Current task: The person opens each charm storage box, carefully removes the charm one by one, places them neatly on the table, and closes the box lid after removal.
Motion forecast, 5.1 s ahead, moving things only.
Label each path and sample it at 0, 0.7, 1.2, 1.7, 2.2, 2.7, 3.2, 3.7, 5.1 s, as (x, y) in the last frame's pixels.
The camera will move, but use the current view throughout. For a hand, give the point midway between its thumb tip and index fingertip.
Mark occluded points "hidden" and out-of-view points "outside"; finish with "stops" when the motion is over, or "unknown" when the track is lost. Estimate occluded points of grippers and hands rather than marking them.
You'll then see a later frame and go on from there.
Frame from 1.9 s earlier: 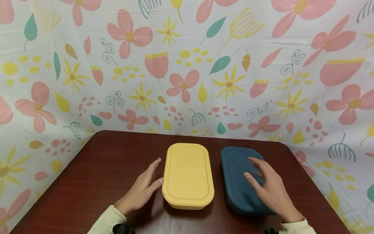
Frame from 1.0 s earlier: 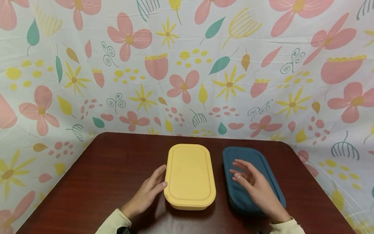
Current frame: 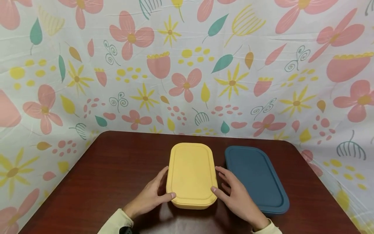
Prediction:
yellow plastic lid: (192, 173) (191, 173) (192, 173) (191, 171) (190, 169) (187, 166) (177, 163) (155, 163) (112, 176)
left hand: (178, 179) (180, 185) (180, 184) (180, 183) (180, 180) (175, 178) (164, 176) (141, 176) (98, 191)
right hand: (218, 176) (213, 184) (213, 186) (212, 185) (211, 183) (208, 178) (198, 177) (177, 177) (129, 190)

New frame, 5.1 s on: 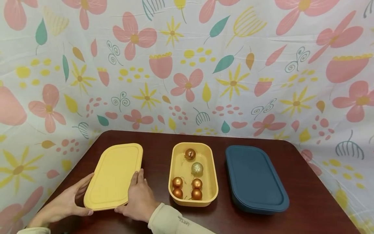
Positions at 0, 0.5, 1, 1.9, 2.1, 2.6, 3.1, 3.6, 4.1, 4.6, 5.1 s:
yellow plastic lid: (115, 175) (110, 177) (107, 180) stops
right hand: (131, 188) (125, 191) (119, 197) (119, 199) (121, 200) (121, 200) (122, 197) (131, 173) (146, 150) (167, 134) (186, 134)

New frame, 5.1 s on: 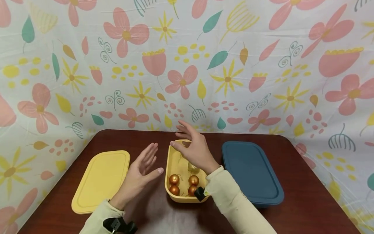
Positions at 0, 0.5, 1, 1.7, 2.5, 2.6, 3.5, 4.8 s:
left hand: (164, 155) (183, 155) (202, 155) (231, 167) (241, 180) (242, 181) unknown
right hand: (181, 131) (201, 137) (217, 142) (239, 152) (264, 162) (265, 165) (270, 179) (270, 185)

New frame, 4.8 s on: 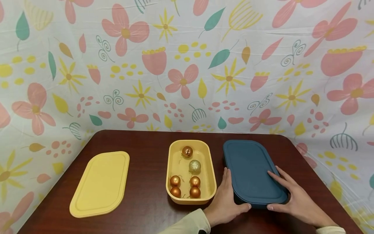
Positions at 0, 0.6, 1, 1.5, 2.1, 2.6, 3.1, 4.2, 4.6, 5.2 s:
dark blue plastic lid: (254, 170) (255, 165) (254, 163) (250, 159) (239, 156) (231, 155) (226, 153) (210, 146) (204, 145) (194, 145)
right hand: (273, 185) (275, 181) (275, 178) (272, 174) (260, 171) (251, 170) (244, 167) (230, 159) (224, 158) (213, 159)

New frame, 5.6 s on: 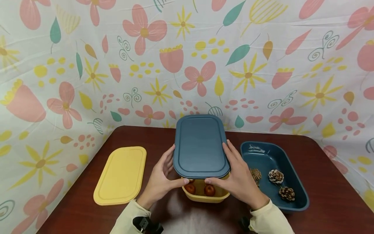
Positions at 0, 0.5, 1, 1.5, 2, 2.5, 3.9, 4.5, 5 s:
dark blue plastic lid: (201, 145) (189, 149) (175, 153) (165, 159) (159, 167) (153, 172) (158, 176) (158, 175) (162, 176)
left hand: (187, 160) (175, 165) (161, 170) (150, 175) (144, 183) (138, 186) (144, 190) (145, 192) (149, 188)
right hand: (221, 159) (208, 162) (194, 168) (183, 173) (175, 180) (168, 184) (170, 192) stops

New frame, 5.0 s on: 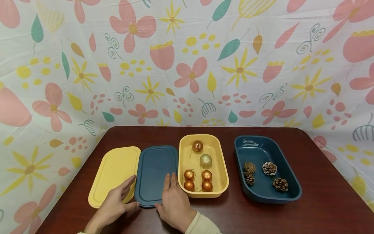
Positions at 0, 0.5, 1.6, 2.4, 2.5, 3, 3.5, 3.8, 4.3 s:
left hand: (145, 188) (148, 182) (182, 175) (189, 181) stops
right hand: (167, 189) (165, 192) (188, 169) (193, 170) (192, 171) (192, 173) (191, 173) (191, 173) (197, 166)

